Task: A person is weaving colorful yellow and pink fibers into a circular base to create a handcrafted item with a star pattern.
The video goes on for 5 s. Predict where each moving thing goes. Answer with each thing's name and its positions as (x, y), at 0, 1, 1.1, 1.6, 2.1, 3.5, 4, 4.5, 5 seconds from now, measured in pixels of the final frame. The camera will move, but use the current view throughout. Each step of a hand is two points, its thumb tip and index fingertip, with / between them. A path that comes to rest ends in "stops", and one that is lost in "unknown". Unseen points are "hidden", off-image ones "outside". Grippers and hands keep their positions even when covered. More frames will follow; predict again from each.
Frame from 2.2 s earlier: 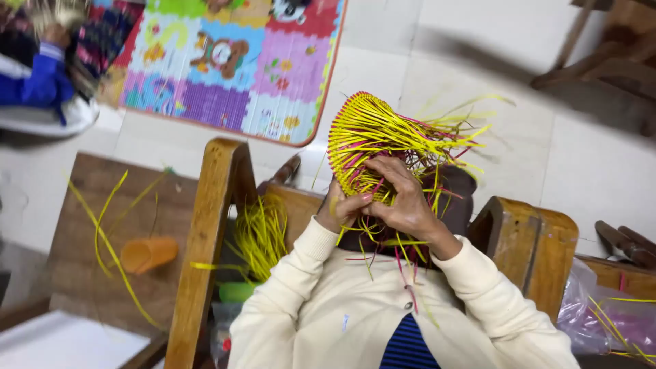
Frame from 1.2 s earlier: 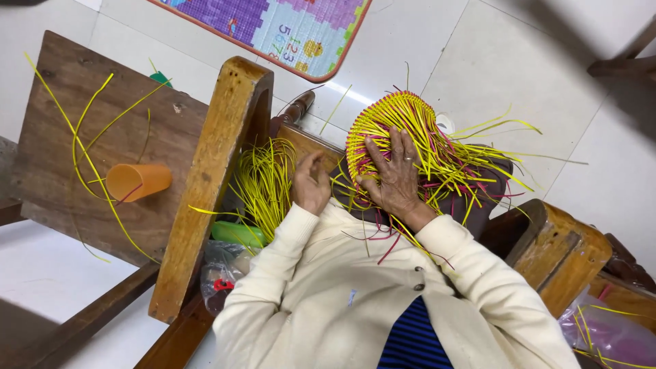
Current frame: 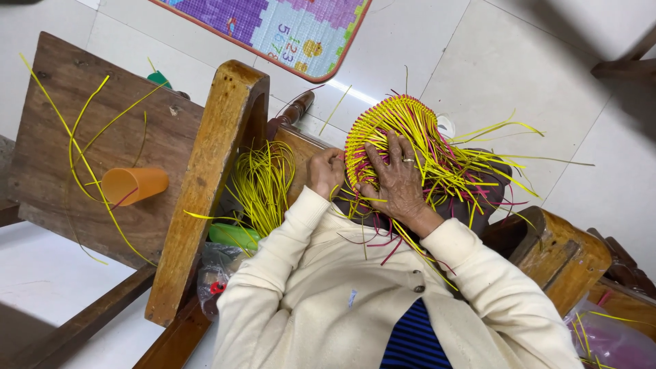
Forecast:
left hand: (338, 156)/(345, 156) (341, 158)/(349, 157) (344, 157)/(349, 158) (347, 160)/(345, 158) (345, 152)/(349, 153) (343, 164)/(349, 161) (345, 158)/(347, 159) (350, 145)/(352, 142) (349, 153)/(355, 150)
right hand: (356, 184)/(367, 146) (357, 183)/(368, 146) (355, 182)/(367, 145) (358, 181)/(369, 146) (358, 182)/(369, 146) (359, 179)/(369, 144) (359, 179)/(370, 144) (362, 171)/(380, 136) (361, 171)/(381, 135)

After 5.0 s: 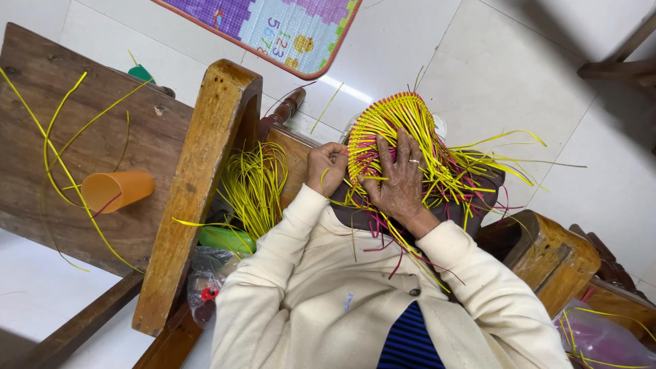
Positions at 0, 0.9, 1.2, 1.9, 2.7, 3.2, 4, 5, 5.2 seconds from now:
left hand: (344, 155)/(350, 152) (342, 159)/(350, 157) (344, 158)/(347, 161) (343, 161)/(349, 158) (341, 154)/(346, 150) (342, 159)/(345, 162) (342, 162)/(346, 161) (340, 168)/(345, 163) (343, 167)/(342, 172)

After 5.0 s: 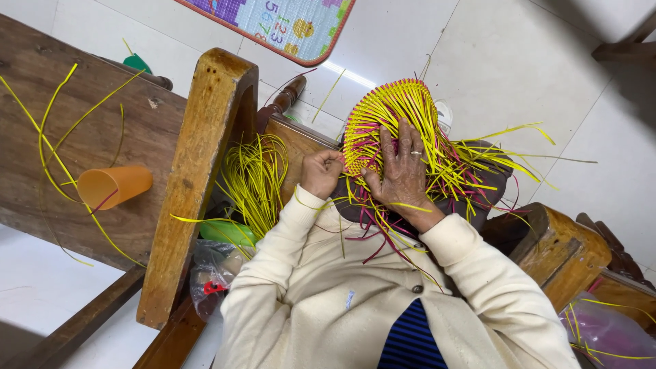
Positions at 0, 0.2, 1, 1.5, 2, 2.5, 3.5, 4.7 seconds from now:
left hand: (341, 161)/(346, 156) (344, 160)/(343, 164) (341, 165)/(346, 162) (338, 165)/(344, 164) (338, 167)/(346, 162) (342, 168)/(346, 168) (338, 170)/(344, 168) (341, 147)/(338, 150)

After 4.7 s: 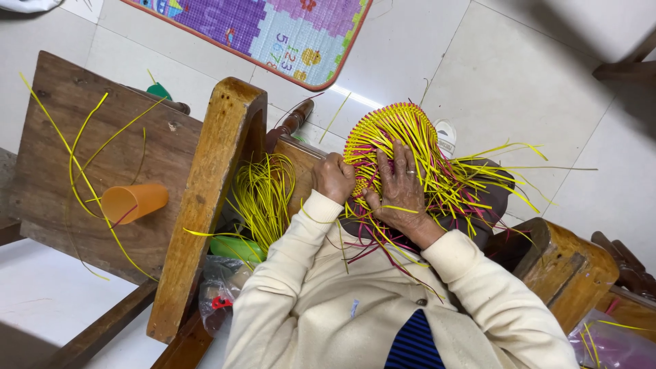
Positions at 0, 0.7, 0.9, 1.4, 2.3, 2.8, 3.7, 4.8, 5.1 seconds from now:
yellow and pink woven piece with star pattern: (392, 154) (389, 153) (388, 152) (443, 172) (570, 208) (595, 208) (610, 201) (397, 165) (402, 168)
left hand: (344, 164)/(342, 168) (326, 157)/(333, 153) (342, 143)/(353, 142) (414, 160)/(419, 154) (540, 276)/(579, 213) (544, 240)/(553, 186) (530, 239)/(546, 205) (365, 167)/(366, 175) (375, 173)/(371, 185)
right hand: (364, 190)/(379, 152) (364, 189)/(380, 151) (364, 189)/(380, 151) (475, 191)/(523, 158) (561, 218)/(544, 200) (553, 245)/(537, 225) outside/(638, 125) (429, 152)/(436, 155) (428, 160)/(440, 160)

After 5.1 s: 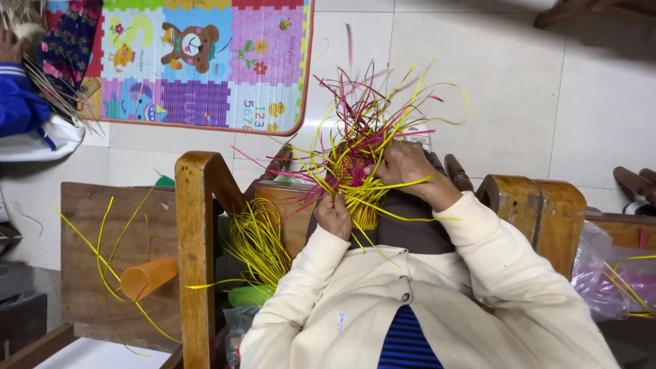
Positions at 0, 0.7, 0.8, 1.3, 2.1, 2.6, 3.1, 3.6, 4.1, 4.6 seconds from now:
yellow and pink woven piece with star pattern: (357, 179) (367, 178) (364, 176) (373, 172) (367, 164) (372, 172) (384, 173) (367, 175) (367, 172) (362, 171)
left hand: (339, 192)/(340, 204) (345, 191)/(338, 194) (340, 192)/(332, 192) (351, 146)/(361, 122) (335, 129)/(332, 128) (362, 93)/(358, 89) (357, 215)/(352, 206) (366, 187)/(364, 184) (367, 176)/(360, 174) (357, 183)/(358, 173)
right hand: (368, 166)/(384, 161) (349, 201)/(359, 173) (358, 202)/(356, 175) (365, 207)/(355, 177) (357, 204)/(352, 192) (386, 196)/(378, 184) (374, 175)/(380, 166) (366, 190)/(357, 183) (371, 183)/(362, 177) (360, 179)/(351, 177)

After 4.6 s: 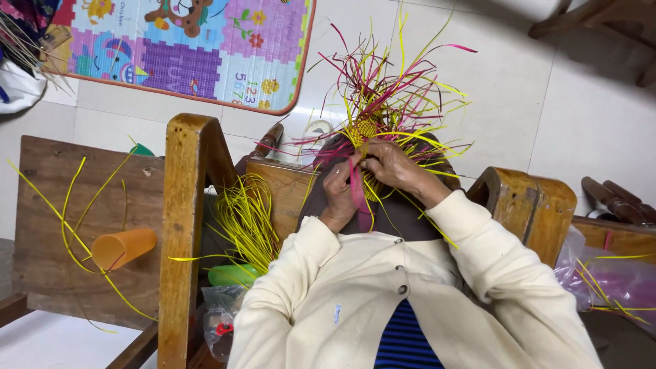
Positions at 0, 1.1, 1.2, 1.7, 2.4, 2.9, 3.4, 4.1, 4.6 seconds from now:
left hand: (360, 166)/(363, 155) (352, 164)/(359, 164) (353, 166)/(358, 164) (348, 163)/(353, 167) (344, 158)/(350, 164) (353, 161)/(358, 164) (352, 161)/(356, 157) (350, 164)/(354, 158) (350, 156)/(355, 158)
right hand: (362, 162)/(353, 159) (363, 178)/(369, 184) (365, 170)/(362, 176) (370, 154)/(366, 163) (353, 171)/(353, 164) (370, 141)/(375, 146) (352, 150)/(352, 150) (356, 159)/(350, 155) (347, 141)/(341, 141)

